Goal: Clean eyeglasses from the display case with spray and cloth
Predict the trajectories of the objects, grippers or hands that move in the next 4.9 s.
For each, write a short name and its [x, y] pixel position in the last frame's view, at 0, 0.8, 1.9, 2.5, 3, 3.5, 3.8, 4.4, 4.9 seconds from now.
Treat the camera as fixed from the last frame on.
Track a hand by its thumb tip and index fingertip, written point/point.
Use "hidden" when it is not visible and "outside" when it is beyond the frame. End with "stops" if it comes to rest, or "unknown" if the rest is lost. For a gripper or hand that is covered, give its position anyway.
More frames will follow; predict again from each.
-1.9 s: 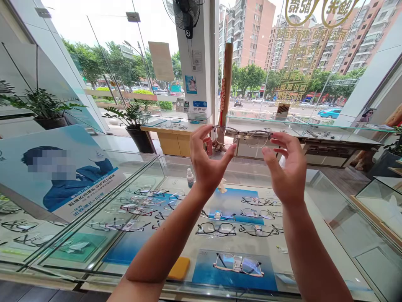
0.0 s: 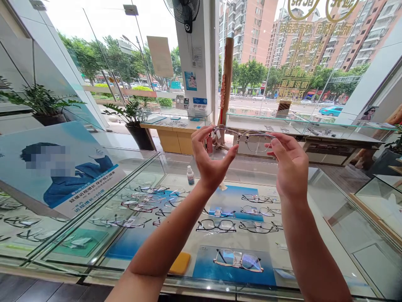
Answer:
thin metal-frame eyeglasses: [245, 139] [248, 145] [246, 146] [241, 153] [231, 191] [227, 198] [204, 205] [187, 203] [187, 203]
dark red-rimmed eyeglasses: hidden hidden hidden hidden hidden hidden [185, 223] [185, 223] [176, 235]
left hand: [237, 147]/[213, 129] [244, 154]/[230, 135] [240, 151]/[240, 150] [242, 156]/[240, 160] [226, 194]/[226, 193] [227, 200]/[227, 197] [203, 209]/[203, 205] [175, 228]/[177, 224] [171, 246]/[169, 244]
right hand: [273, 141]/[270, 135] [264, 149]/[263, 142] [252, 151]/[250, 153] [246, 161]/[243, 158] [305, 220]/[305, 237] [312, 234]/[316, 257] [315, 233]/[321, 259] [308, 238]/[321, 260] [306, 244]/[317, 259]

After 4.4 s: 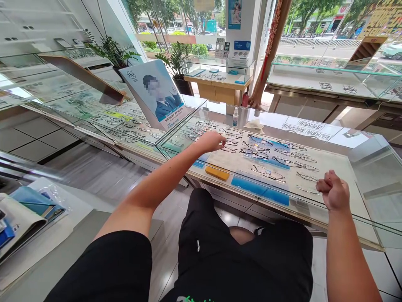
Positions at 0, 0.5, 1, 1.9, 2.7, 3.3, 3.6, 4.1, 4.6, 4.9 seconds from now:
dark red-rimmed eyeglasses: [225, 149] [221, 153] [253, 134] [279, 127] stops
left hand: [222, 146]/[222, 146] [221, 153]/[220, 153] [256, 131]/[250, 134] [282, 123]/[278, 126] stops
right hand: [328, 170]/[332, 187] [324, 173]/[330, 185] [302, 163]/[315, 167] [286, 124]/[297, 129] [291, 123]/[302, 126] [291, 123]/[301, 127] [290, 122]/[300, 128] [281, 127]/[292, 130] stops

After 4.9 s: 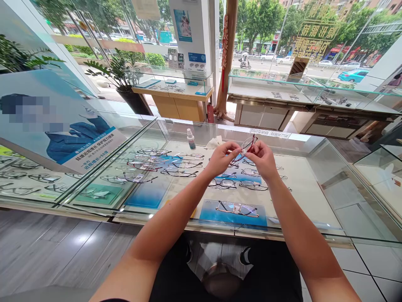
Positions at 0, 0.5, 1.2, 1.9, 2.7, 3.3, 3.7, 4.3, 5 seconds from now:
dark red-rimmed eyeglasses: [244, 149] [244, 148] [243, 149] [239, 146] [228, 140] [245, 145] [244, 146] [243, 140] [239, 137]
left hand: [243, 149]/[241, 153] [241, 149]/[240, 153] [241, 149]/[239, 153] [237, 144]/[236, 147] [224, 136]/[223, 139] [239, 148]/[240, 151] [238, 147]/[238, 149] [237, 145]/[237, 148] [234, 143]/[235, 147]
right hand: [245, 153]/[257, 154] [244, 154]/[255, 153] [245, 153]/[258, 152] [247, 152]/[260, 154] [251, 146]/[262, 154] [243, 151]/[253, 152] [245, 152]/[256, 153] [263, 144]/[268, 149] [260, 147]/[260, 140]

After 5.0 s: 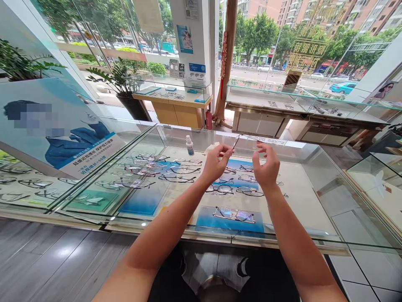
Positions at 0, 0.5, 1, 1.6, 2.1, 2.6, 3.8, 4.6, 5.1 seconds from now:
dark red-rimmed eyeglasses: [236, 144] [236, 145] [239, 153] [247, 151] [246, 151] [250, 151] [241, 152] [253, 149] [253, 149]
small spray bottle: [190, 146] [190, 146] [190, 146] [190, 146] [188, 143] [223, 151] [228, 159] [192, 137] [193, 141]
left hand: [232, 150]/[233, 153] [234, 150]/[233, 153] [238, 155]/[238, 157] [203, 140]/[183, 136] [200, 139]/[193, 140] [224, 142]/[225, 148] [228, 147]/[229, 159] [197, 140]/[196, 135] [196, 146]/[194, 141]
right hand: [256, 154]/[256, 147] [247, 155]/[246, 151] [236, 159]/[234, 155] [244, 157]/[241, 154] [243, 158]/[240, 155] [247, 154]/[243, 153] [240, 160]/[234, 160] [251, 152]/[246, 152] [252, 152]/[246, 151]

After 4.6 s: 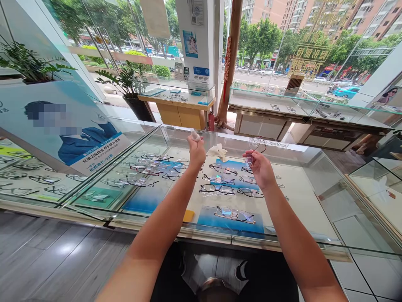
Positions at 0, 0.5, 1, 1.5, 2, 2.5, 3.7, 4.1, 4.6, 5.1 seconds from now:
dark red-rimmed eyeglasses: [254, 151] [254, 151] [254, 151] [255, 151] [256, 150] [255, 150] [237, 159] [236, 159] [237, 157] [236, 155]
small spray bottle: [196, 138] [197, 142] [197, 145] [197, 141] [201, 145] stops
beige cleaning cloth: [217, 152] [217, 152] [217, 152] [217, 152] [220, 153] [216, 153] [228, 163] [229, 165] [238, 161] [244, 154]
left hand: [200, 141]/[199, 136] [199, 147]/[197, 142] [199, 151]/[197, 146] [202, 141]/[197, 134] [217, 149]/[217, 147] [211, 145]/[212, 145] [234, 151]/[229, 147] [236, 151]/[224, 155] [238, 150]/[234, 164] [236, 151]/[237, 158]
right hand: [253, 154]/[247, 153] [253, 154]/[247, 153] [252, 154]/[247, 154] [252, 154]/[247, 154] [252, 155]/[246, 154] [251, 155]/[246, 154] [237, 164]/[232, 166] [236, 164]/[231, 167] [236, 163]/[233, 167] [236, 163]/[230, 167]

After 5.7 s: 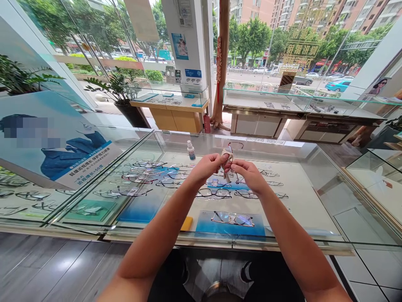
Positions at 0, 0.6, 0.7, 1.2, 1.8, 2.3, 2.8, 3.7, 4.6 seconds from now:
beige cleaning cloth: [227, 160] [228, 154] [227, 153] [240, 155] [238, 156] [238, 158] [237, 158] [239, 156] [237, 161]
left hand: [229, 154]/[223, 166] [230, 156]/[231, 159] [230, 155]/[231, 156] [233, 161]/[233, 157] [228, 152]/[230, 154] [227, 152]/[232, 152] [234, 159]/[232, 155] [234, 161]/[234, 155] [229, 153]/[231, 162]

